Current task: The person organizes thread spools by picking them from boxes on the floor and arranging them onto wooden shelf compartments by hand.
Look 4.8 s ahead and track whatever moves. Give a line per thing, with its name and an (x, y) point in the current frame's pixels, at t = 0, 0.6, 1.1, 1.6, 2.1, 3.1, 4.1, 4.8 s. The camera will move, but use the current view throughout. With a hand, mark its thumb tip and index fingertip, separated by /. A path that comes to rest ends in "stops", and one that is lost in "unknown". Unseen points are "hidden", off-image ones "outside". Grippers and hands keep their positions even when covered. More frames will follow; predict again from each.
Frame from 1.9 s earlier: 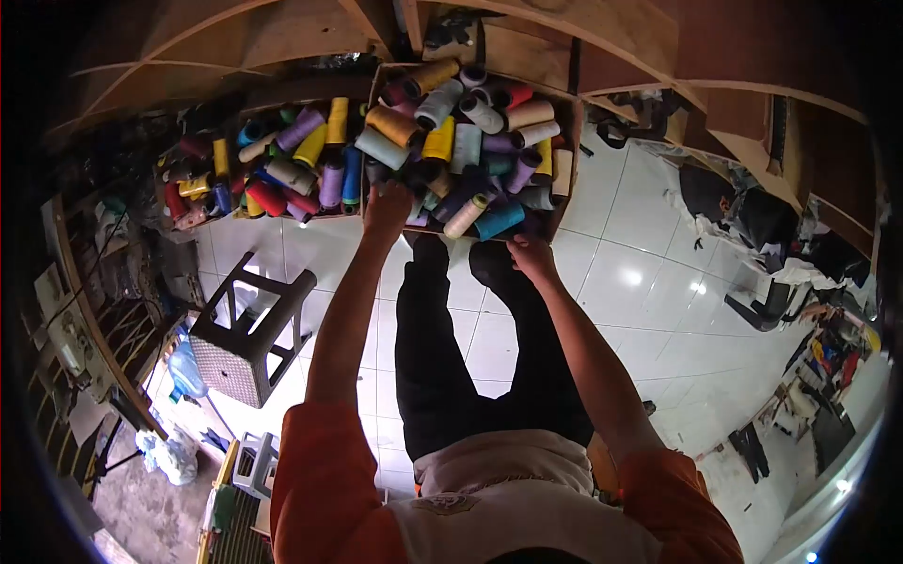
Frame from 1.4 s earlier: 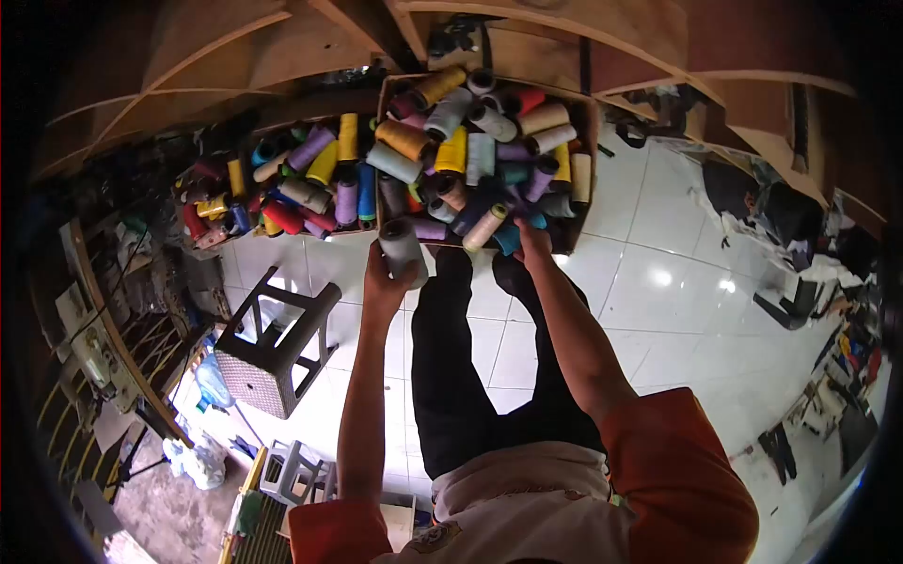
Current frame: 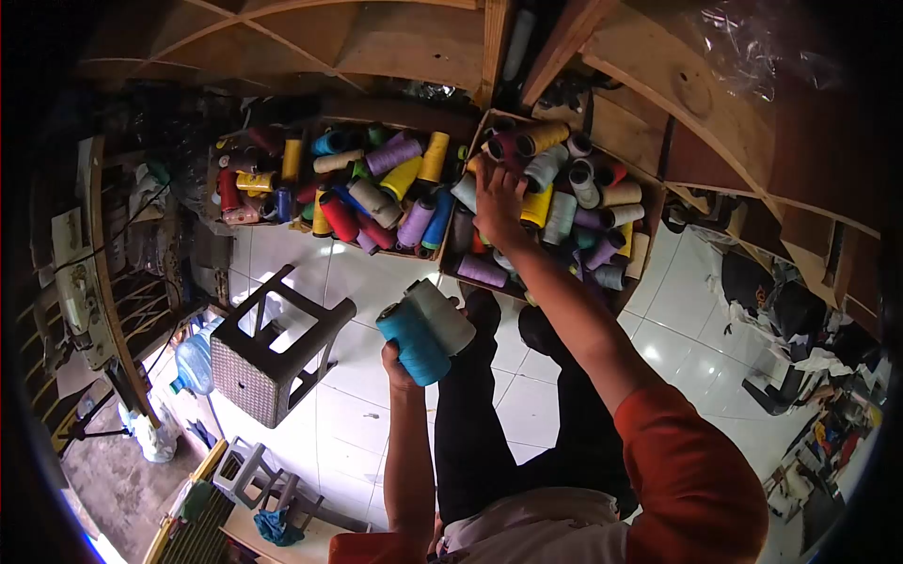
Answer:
turquoise thread spool: (413, 343) (405, 360) (511, 562) hidden hidden hidden hidden hidden
golden orange thread spool: (481, 168) (445, 332) hidden hidden hidden hidden hidden hidden
pale blue thread spool: (466, 190) (464, 417) hidden hidden hidden hidden hidden hidden
left hand: (385, 347)/(427, 297) (381, 347)/(439, 271) unknown
right hand: (479, 218)/(483, 158) (470, 468)/(523, 283) unknown

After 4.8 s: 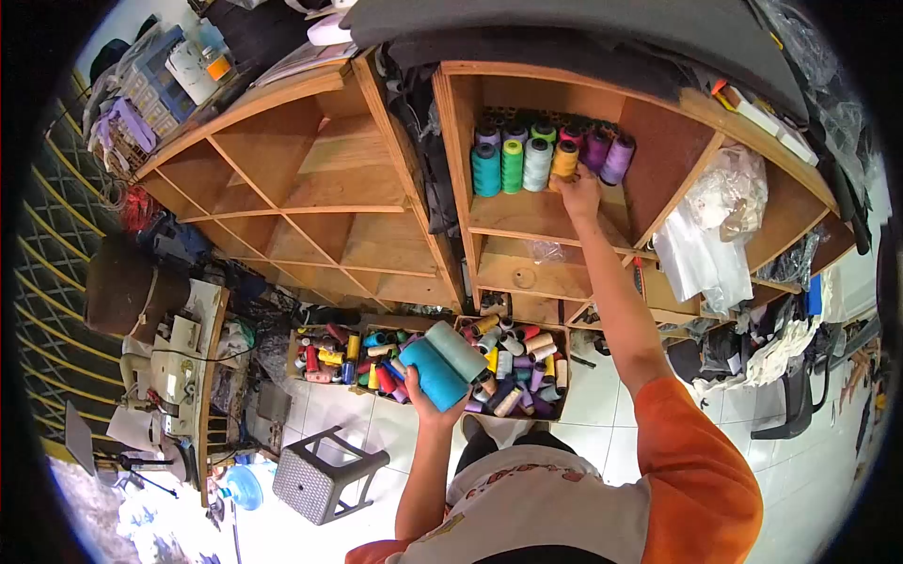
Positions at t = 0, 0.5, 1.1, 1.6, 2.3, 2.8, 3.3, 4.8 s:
grey thread spool: (457, 350) (491, 335) (600, 220) (593, 172) stops
turquoise thread spool: (433, 375) (460, 356) (499, 360) (476, 374) (542, 320) (618, 191) (615, 176) hidden
left hand: (405, 368)/(439, 343) (440, 353)/(464, 324) (491, 348)/(507, 339) (468, 364)/(484, 354) (554, 314)/(541, 292) (552, 341)/(528, 306) (528, 376)/(504, 342) (502, 392)/(490, 376)
right hand: (553, 177)/(568, 165) (501, 330)/(505, 322) (603, 231)/(600, 218) (584, 185)/(605, 171) (544, 345)/(556, 312) (610, 202)/(626, 198) (606, 194)/(631, 182) (558, 384)/(568, 378)

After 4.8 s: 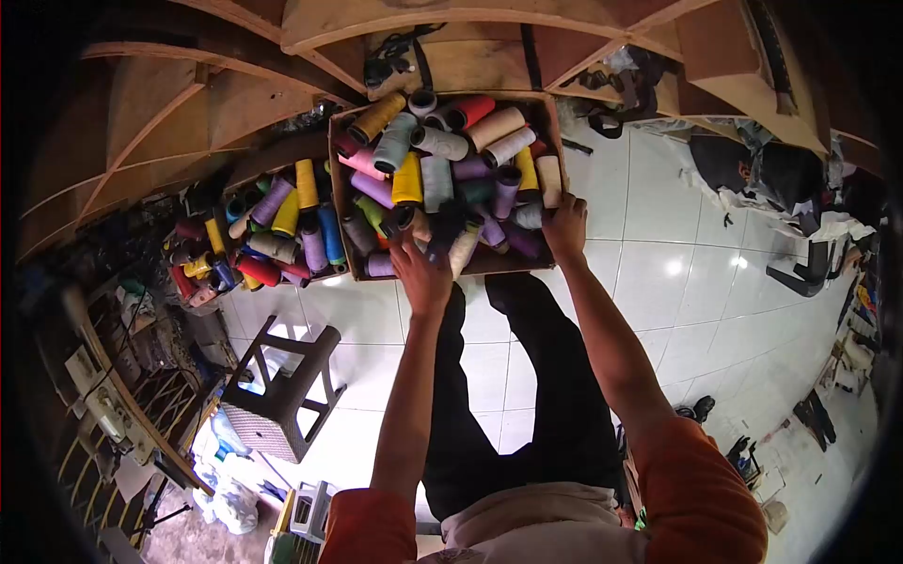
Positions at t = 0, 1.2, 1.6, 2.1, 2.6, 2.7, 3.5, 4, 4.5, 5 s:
cream thread spool with black core: (549, 180) (574, 221) (582, 232) (563, 238) (586, 249) (592, 253) (651, 285) hidden hidden hidden
white thread spool: (509, 145) (530, 131) (534, 145) (472, 137) (468, 163) (469, 166) (348, 303) hidden hidden hidden
large beige thread spool: (495, 128) (495, 130) (521, 125) hidden hidden hidden (428, 328) hidden hidden hidden
red thread spool: (470, 111) (470, 111) (469, 110) (475, 107) (482, 118) (481, 120) (376, 178) hidden hidden hidden
left hand: (440, 250)/(406, 226) (515, 126)/(499, 114) (513, 144)/(505, 119) (522, 147)/(499, 110) (514, 171)/(501, 146) (514, 171)/(499, 146) (360, 321)/(398, 255) unknown
right hand: (549, 208)/(565, 195) (599, 202)/(589, 203) (605, 214)/(592, 212) (583, 216)/(569, 214) (610, 227)/(594, 225) (616, 232)/(600, 228) (707, 300)/(694, 237) unknown

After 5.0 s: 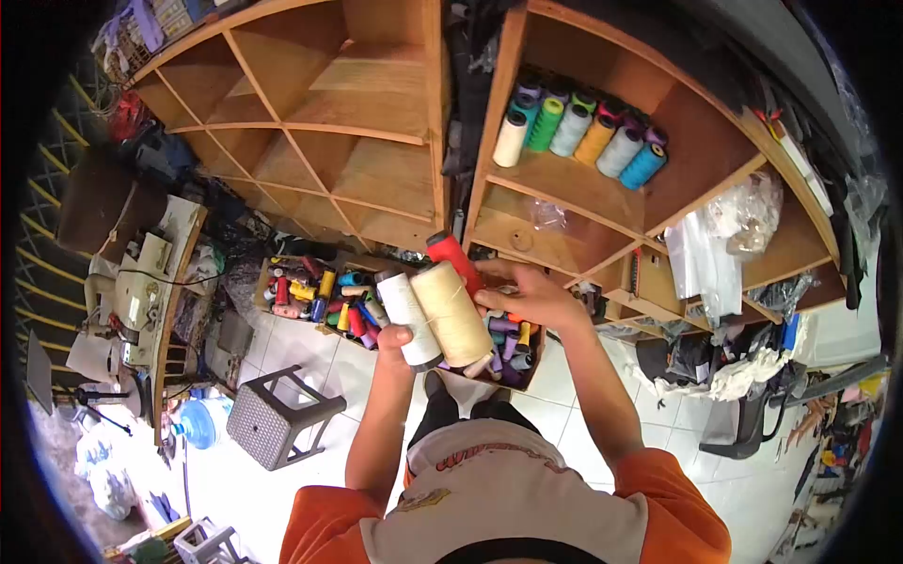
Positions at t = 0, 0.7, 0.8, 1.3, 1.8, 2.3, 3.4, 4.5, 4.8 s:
white thread spool: (408, 320) (408, 323) (409, 326) (410, 319) (466, 294) (450, 310) (583, 235) (587, 155) (587, 155)
large beige thread spool: (451, 313) (448, 321) (448, 324) (445, 311) (514, 286) (564, 149) stops
red thread spool: (454, 261) (558, 150) (547, 139) (538, 141) stops
left hand: (407, 333)/(448, 269) (417, 343)/(463, 271) (414, 343)/(455, 268) (419, 329)/(445, 271) (481, 300)/(492, 266) (472, 310)/(467, 301) (527, 270)/(512, 255) (433, 329)/(434, 327) (468, 350)/(460, 339)
right hand: (478, 301)/(474, 272) (546, 164)/(563, 150) (535, 155)/(556, 140) (530, 178)/(554, 163) (530, 290)/(525, 271) (558, 159)/(586, 147) (580, 250)/(579, 236) (540, 290)/(545, 285) (499, 392)/(504, 391)

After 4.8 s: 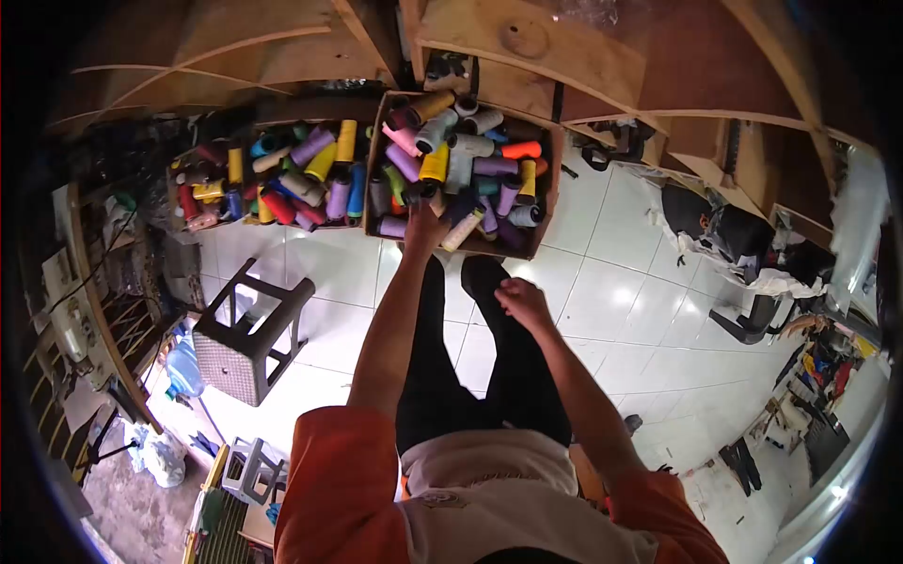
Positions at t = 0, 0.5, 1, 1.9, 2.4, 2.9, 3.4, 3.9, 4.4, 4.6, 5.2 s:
cream thread spool with green core: (463, 228) (473, 219) (486, 234) (848, 218) hidden hidden hidden hidden hidden hidden hidden
navy thread spool: (457, 210) (461, 208) (472, 225) (409, 399) (314, 382) (371, 421) (769, 463) hidden hidden hidden hidden
tan brown thread spool: (430, 199) (432, 202) (422, 223) hidden hidden hidden (650, 346) (373, 295) (471, 312) (675, 373) hidden
left hand: (443, 218)/(428, 202) (440, 210)/(425, 193) (424, 252)/(419, 228) (470, 450)/(452, 296) (372, 423)/(344, 326) (451, 475)/(390, 335) (659, 527)/(669, 379) (443, 408)/(414, 322) (510, 446)/(480, 348) (624, 495)/(685, 387) (613, 401)/(603, 255)
right hand: (496, 292)/(503, 283) (443, 216)/(482, 220) (461, 232)/(476, 216) unknown

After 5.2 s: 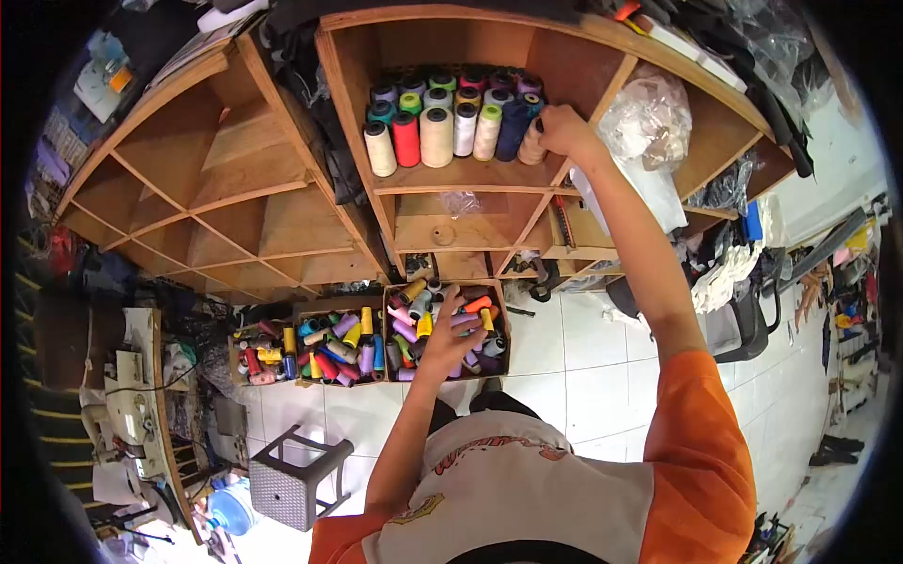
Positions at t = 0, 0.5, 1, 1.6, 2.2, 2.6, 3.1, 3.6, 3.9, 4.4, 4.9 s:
lilac thread spool: hidden hidden (449, 352) (453, 351) (452, 324) (453, 320) (455, 331) (435, 349) (407, 349) (355, 388) (353, 389)
yellow thread spool with black core: (487, 319) (487, 319) (487, 319) (482, 314) (485, 313) (479, 325) (472, 337) (453, 336) (431, 335) (366, 369) (365, 370)
grey-green thread spool: hidden hidden (440, 327) (440, 327) (439, 321) (438, 321) (442, 327) (445, 310) (444, 310) (377, 343) (376, 345)
purple thread spool: hidden hidden (486, 355) (486, 355) (486, 355) (493, 347) (487, 352) (488, 349) (506, 315) (525, 194) hidden
left hand: (483, 334)/(454, 289) (451, 348)/(435, 318) (439, 365)/(436, 363) (460, 360)/(446, 352) (460, 331)/(438, 323) (464, 326)/(429, 320) (464, 334)/(431, 325) (428, 340)/(446, 327) (391, 341)/(419, 309) (336, 385)/(354, 349) (336, 386)/(353, 351)
right hand: (538, 137)/(547, 130) (547, 126)/(553, 114) (489, 344)/(493, 338) (468, 329)/(477, 319) (476, 323)/(490, 317) (478, 334)/(481, 327) (473, 342)/(472, 336) (456, 343)/(457, 324) (493, 282)/(485, 293) (532, 212)/(539, 198) (531, 159)/(527, 154)

